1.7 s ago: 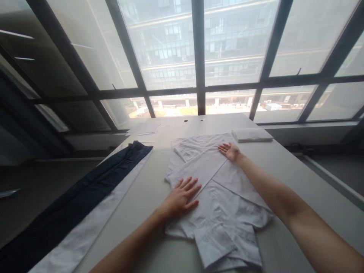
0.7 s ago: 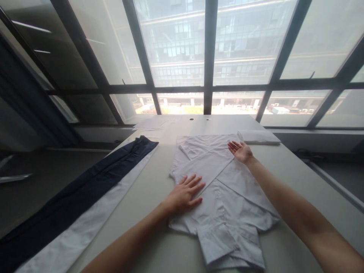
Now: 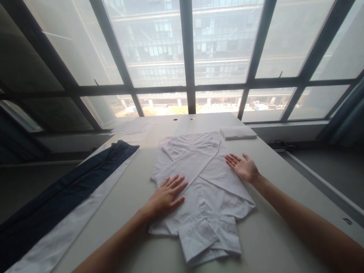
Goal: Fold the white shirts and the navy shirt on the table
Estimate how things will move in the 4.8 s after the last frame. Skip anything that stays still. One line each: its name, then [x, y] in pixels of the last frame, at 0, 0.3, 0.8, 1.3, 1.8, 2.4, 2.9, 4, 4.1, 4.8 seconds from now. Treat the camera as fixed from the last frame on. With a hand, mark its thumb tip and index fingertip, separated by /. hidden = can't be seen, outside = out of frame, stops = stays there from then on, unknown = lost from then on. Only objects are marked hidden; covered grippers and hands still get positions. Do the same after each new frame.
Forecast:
white long-sleeved shirt: [199, 182] [199, 182] [199, 182] [199, 182] [199, 182] [197, 183] [194, 170] [195, 171] stops
left hand: [184, 198]/[188, 183] [184, 198]/[188, 183] [173, 179]/[178, 170] [167, 176]/[168, 169] [176, 189]/[179, 177] [177, 191]/[181, 178] [176, 180]/[179, 170] [178, 220]/[191, 209] [179, 219]/[190, 209] [181, 215]/[187, 214]
right hand: [240, 154]/[230, 153] [228, 158]/[222, 157] [230, 159]/[223, 156] [228, 159]/[223, 157] [215, 177]/[210, 168] [215, 180]/[212, 169] [210, 170]/[207, 161] [233, 202]/[220, 202] [232, 203]/[221, 203] [225, 200]/[222, 202]

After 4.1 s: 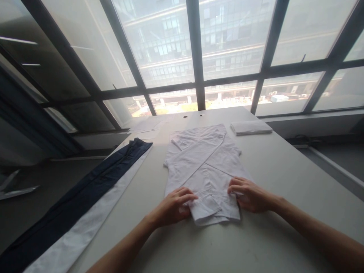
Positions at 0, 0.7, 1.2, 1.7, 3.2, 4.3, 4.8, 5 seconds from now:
left hand: [189, 210]/[199, 202] [191, 207]/[197, 206] [190, 194]/[187, 201] [191, 189]/[192, 183] [201, 207]/[198, 184] [203, 218]/[207, 192] [200, 213]/[204, 189] [192, 197]/[197, 184]
right hand: [242, 199]/[230, 198] [234, 196]/[232, 197] [232, 183]/[230, 177] [232, 183]/[228, 184] [227, 196]/[221, 179] [224, 209]/[212, 189] [230, 194]/[219, 186] [230, 191]/[219, 183]

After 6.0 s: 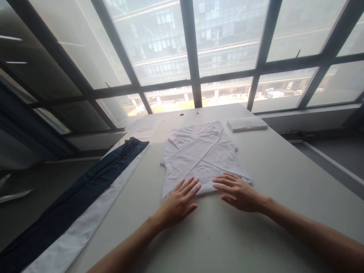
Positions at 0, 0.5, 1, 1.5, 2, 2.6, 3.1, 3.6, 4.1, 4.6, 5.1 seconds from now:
white long-sleeved shirt: [201, 158] [201, 158] [201, 158] [201, 158] [201, 158] [201, 158] [201, 158] [202, 160] [202, 159] [207, 161] [208, 163]
left hand: [197, 205]/[202, 186] [200, 214]/[207, 192] [204, 220]/[212, 197] [203, 208]/[206, 187] [201, 207]/[205, 189] [197, 200]/[200, 183] [170, 174]/[173, 174] [176, 181]/[178, 182] [177, 179]/[181, 174] [175, 177]/[179, 171] [170, 173]/[171, 174]
right hand: [223, 198]/[212, 188] [222, 200]/[211, 191] [220, 209]/[207, 191] [216, 204]/[207, 182] [218, 196]/[212, 178] [219, 192]/[212, 178] [221, 187]/[216, 180] [224, 179]/[228, 182] [220, 191]/[219, 188] [223, 184]/[230, 188] [227, 182]/[234, 187]

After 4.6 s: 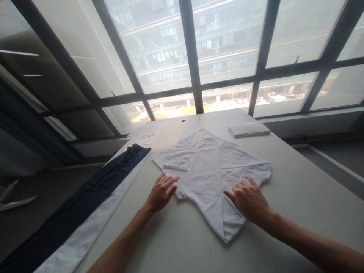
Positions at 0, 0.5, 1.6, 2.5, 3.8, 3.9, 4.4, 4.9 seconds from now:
white long-sleeved shirt: [208, 168] [209, 170] [217, 174] [212, 177] [202, 179] [203, 175] [206, 167] [208, 166]
left hand: [177, 185]/[180, 178] [172, 180]/[172, 181] [179, 167]/[183, 161] [168, 182]/[170, 175] [139, 199]/[142, 199] [141, 189]/[144, 188] [161, 167]/[162, 168] [168, 167]/[170, 161]
right hand: [225, 192]/[233, 196] [229, 190]/[236, 195] [253, 181]/[253, 170] [244, 168]/[239, 159] [265, 196]/[264, 195] [263, 190]/[262, 189] [248, 167]/[249, 170] [248, 167]/[247, 169]

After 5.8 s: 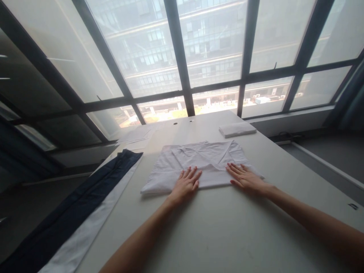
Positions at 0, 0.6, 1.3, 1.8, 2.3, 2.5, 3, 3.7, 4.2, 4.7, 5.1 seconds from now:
white long-sleeved shirt: [200, 165] [200, 165] [200, 165] [200, 165] [200, 165] [200, 165] [200, 165] [200, 165] [203, 167] [204, 172] [204, 174]
left hand: [198, 182]/[201, 172] [198, 183]/[201, 171] [166, 185]/[166, 175] [167, 184]/[165, 175] [179, 188]/[178, 175] [186, 194]/[187, 180] [185, 192]/[185, 179] [179, 191]/[181, 178] [182, 196]/[184, 183] [185, 202]/[187, 184] [186, 202]/[188, 186]
right hand: [230, 182]/[224, 169] [204, 186]/[198, 173] [204, 186]/[200, 174] [214, 177]/[212, 167] [214, 178]/[211, 167] [215, 178]/[212, 165] [244, 169]/[241, 158] [236, 184]/[228, 183] [234, 185]/[232, 186] unknown

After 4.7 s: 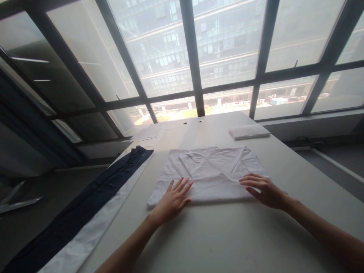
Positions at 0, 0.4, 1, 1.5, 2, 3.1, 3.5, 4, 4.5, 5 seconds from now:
white long-sleeved shirt: [212, 174] [212, 175] [212, 175] [212, 175] [212, 175] [210, 178] [210, 178] [212, 182] stops
left hand: [192, 201]/[194, 184] [192, 202]/[195, 186] [197, 208]/[200, 189] [197, 200]/[200, 186] [183, 175]/[185, 167] unknown

